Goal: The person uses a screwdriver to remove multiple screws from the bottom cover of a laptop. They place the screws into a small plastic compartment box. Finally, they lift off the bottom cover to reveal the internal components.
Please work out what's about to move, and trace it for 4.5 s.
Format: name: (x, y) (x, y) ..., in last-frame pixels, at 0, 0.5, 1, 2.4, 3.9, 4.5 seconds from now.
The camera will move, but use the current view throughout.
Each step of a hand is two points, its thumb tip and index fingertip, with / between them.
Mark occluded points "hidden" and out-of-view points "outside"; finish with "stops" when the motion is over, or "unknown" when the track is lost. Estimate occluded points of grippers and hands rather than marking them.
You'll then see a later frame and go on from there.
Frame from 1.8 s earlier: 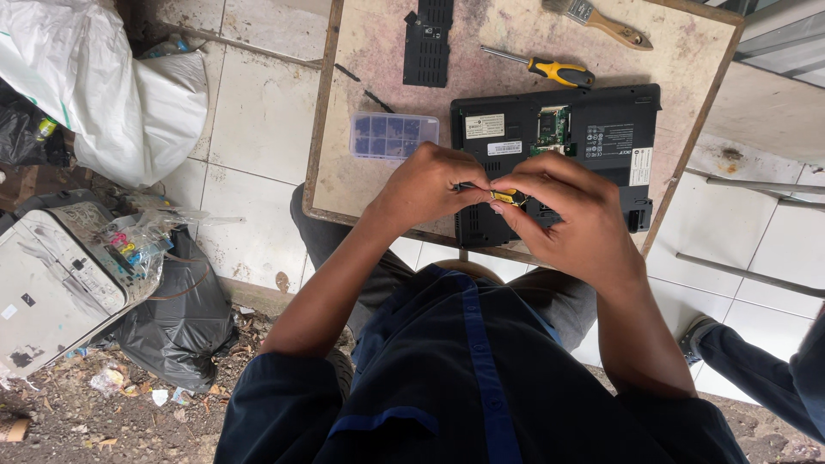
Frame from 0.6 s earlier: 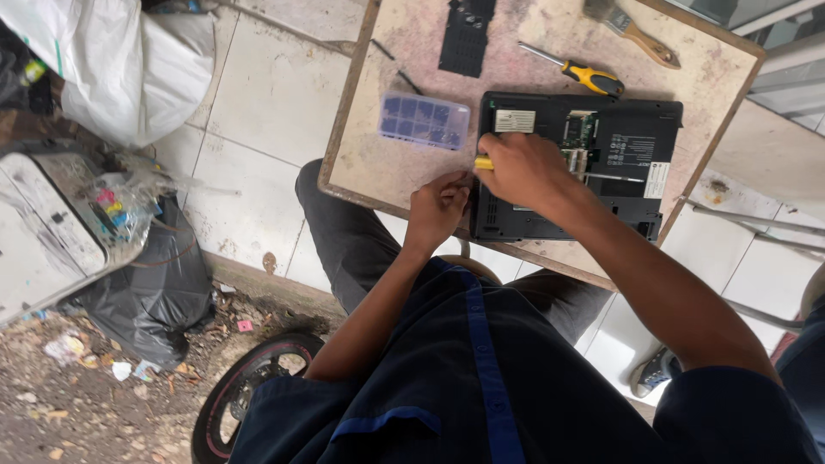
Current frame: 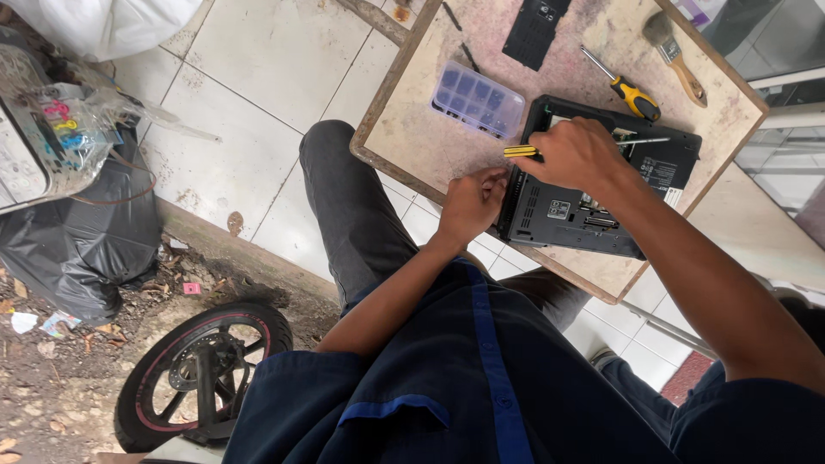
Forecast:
yellow and black striped screwdriver: (580, 147) (606, 153) (600, 152) (595, 142) (647, 76) (624, 72)
left hand: (503, 182)/(506, 171) (533, 185)/(535, 166) (527, 184)/(530, 166) (517, 182)/(518, 169) (558, 99)/(575, 80) (593, 91)/(590, 94)
right hand: (516, 160)/(534, 144) (541, 162)/(555, 144) (535, 161)/(552, 149) (532, 152)/(571, 153) (651, 65)/(629, 84) (623, 62)/(618, 72)

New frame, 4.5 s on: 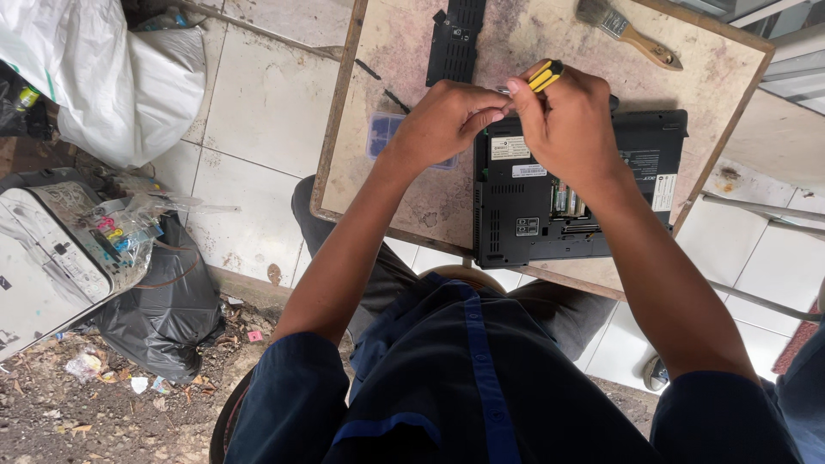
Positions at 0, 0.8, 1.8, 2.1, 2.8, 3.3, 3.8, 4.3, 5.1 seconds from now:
yellow and black striped screwdriver: (526, 88) (515, 104) (527, 90) (528, 104) (529, 94) (526, 104) (527, 94) (532, 102) (545, 98)
left hand: (503, 113)/(504, 115) (505, 119)/(511, 120) (522, 111)/(514, 109) (522, 101)/(489, 116) (526, 112)/(517, 107) (524, 115)/(502, 122) (529, 123)/(501, 120) (523, 113)/(516, 114) (513, 125)/(520, 99)
right hand: (514, 82)/(518, 90) (508, 89)/(521, 96) (512, 116)/(529, 79) (535, 117)/(499, 106) (527, 82)/(548, 100) (538, 92)/(510, 110) (512, 101)/(517, 87) (531, 112)/(502, 104) (547, 90)/(546, 90)

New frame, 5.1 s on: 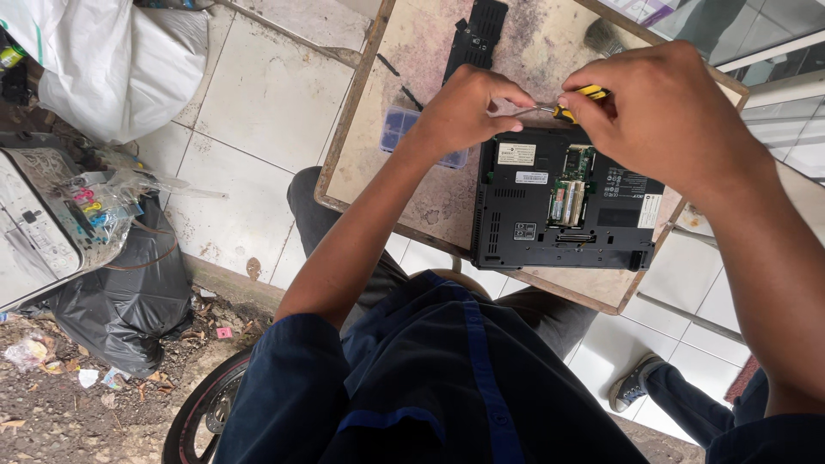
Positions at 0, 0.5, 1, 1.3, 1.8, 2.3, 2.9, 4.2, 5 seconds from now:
yellow and black striped screwdriver: (565, 102) (579, 92) (572, 142) (542, 159) (560, 132) (557, 130) (573, 139) (652, 122) (631, 118)
left hand: (525, 130)/(534, 106) (499, 115)/(509, 104) (420, 198)/(437, 168) (428, 196)/(448, 149) (415, 208)/(446, 161) (464, 156)/(482, 129) (487, 154)/(489, 146) (561, 194)/(561, 162) (598, 127)/(614, 128)
right hand: (568, 95)/(566, 95) (587, 82)/(593, 83) (588, 143)/(580, 131) (563, 158)/(561, 150) (571, 130)/(571, 123) (570, 126)/(569, 122) (589, 135)/(587, 129) (671, 115)/(672, 113) (631, 119)/(635, 110)

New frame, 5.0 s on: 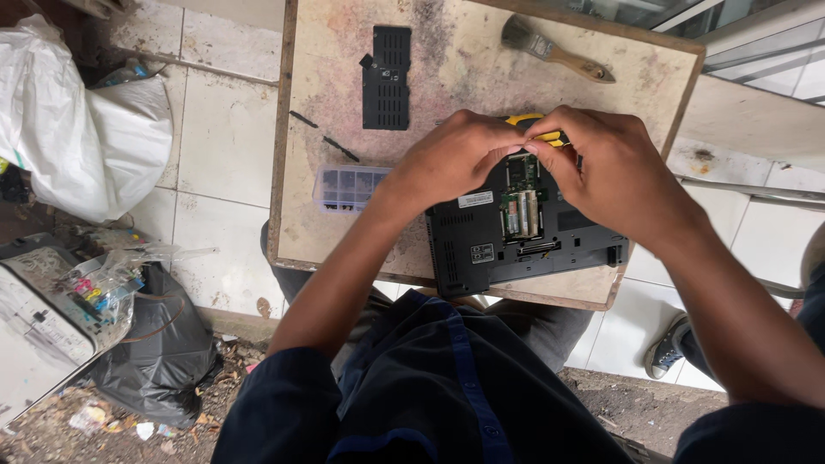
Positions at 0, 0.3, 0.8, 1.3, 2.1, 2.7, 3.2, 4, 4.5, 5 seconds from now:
yellow and black striped screwdriver: (536, 140) (542, 143) (535, 142) (542, 142) (537, 141) (548, 127) (561, 138) (582, 256) (585, 289) (604, 277)
left hand: (511, 151)/(526, 150) (513, 145)/(529, 150) (530, 153)/(526, 146) (531, 151)/(531, 151) (541, 156)/(526, 152) (539, 155)/(541, 126) (469, 152)/(474, 139) (393, 199)/(404, 200) (401, 184)/(397, 183) (397, 192)/(395, 184)
right hand: (531, 147)/(533, 137) (542, 160)/(528, 145) (545, 140)/(548, 148) (552, 155)/(522, 119) (530, 163)/(536, 129) (562, 124)/(563, 120) (588, 122)/(590, 121) (610, 248)/(615, 249) (603, 290)/(613, 282) (626, 279)/(636, 276)

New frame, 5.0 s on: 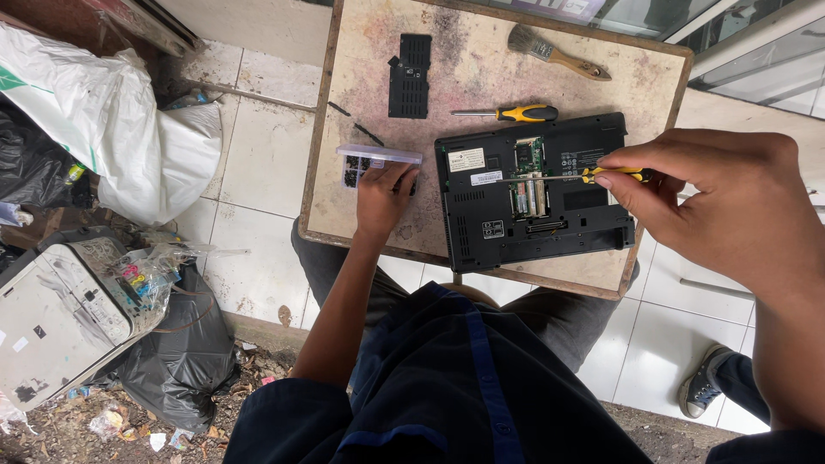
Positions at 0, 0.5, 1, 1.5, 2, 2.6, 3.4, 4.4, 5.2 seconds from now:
yellow and black striped screwdriver: (583, 177) (604, 175) (649, 131) (656, 122) (636, 107) (601, 124) (600, 123) (588, 127) (589, 130)
black laptop: (532, 192) (532, 192) (532, 192) (531, 187) (513, 203) (505, 209) (508, 200) (506, 212) (506, 212)
left hand: (415, 171)/(414, 163) (412, 174)/(417, 169) (479, 192)/(464, 200) (553, 240)/(568, 188) (523, 257)/(545, 211) (512, 260)/(539, 215) (535, 241)/(541, 198) (579, 141)/(578, 146) (585, 148)/(576, 139)
right hand: (601, 176)/(608, 170) (624, 172)/(629, 168) (665, 129)/(674, 116) (675, 107)/(688, 105) (652, 96)/(661, 92) (609, 126)/(621, 116) (600, 130)/(612, 123) (617, 120)/(586, 131) (614, 115)/(632, 142)

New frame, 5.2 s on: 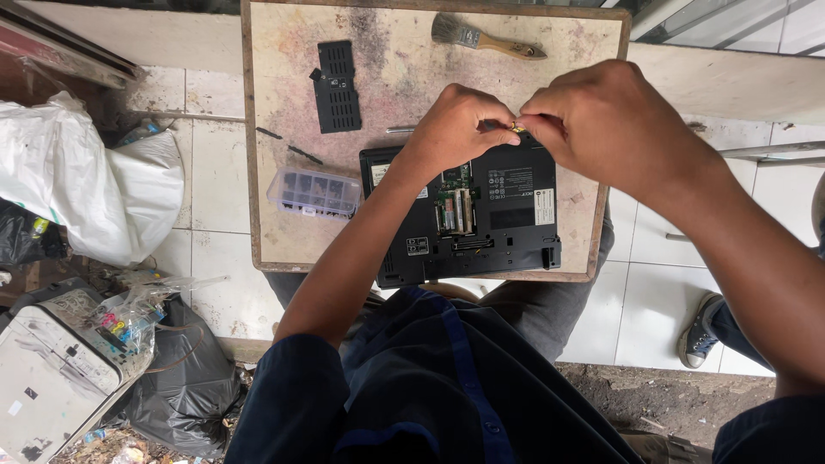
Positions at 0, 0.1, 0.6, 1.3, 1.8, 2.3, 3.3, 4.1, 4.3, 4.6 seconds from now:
left hand: (521, 143)/(509, 135) (520, 140)/(489, 149) (501, 143)/(508, 129) (499, 140)/(510, 127) (499, 140)/(518, 129) (518, 135)/(526, 135) (512, 136)/(512, 139) (516, 141)/(515, 134) (510, 136)/(517, 136) (509, 131)/(515, 131)
right hand: (533, 112)/(555, 140) (530, 119)/(542, 136) (518, 108)/(532, 113) (514, 121)/(527, 131) (524, 126)/(531, 137) (523, 126)/(537, 128) (529, 130)/(499, 97) (525, 131)/(536, 147) (544, 134)/(538, 144) (524, 132)/(537, 141)

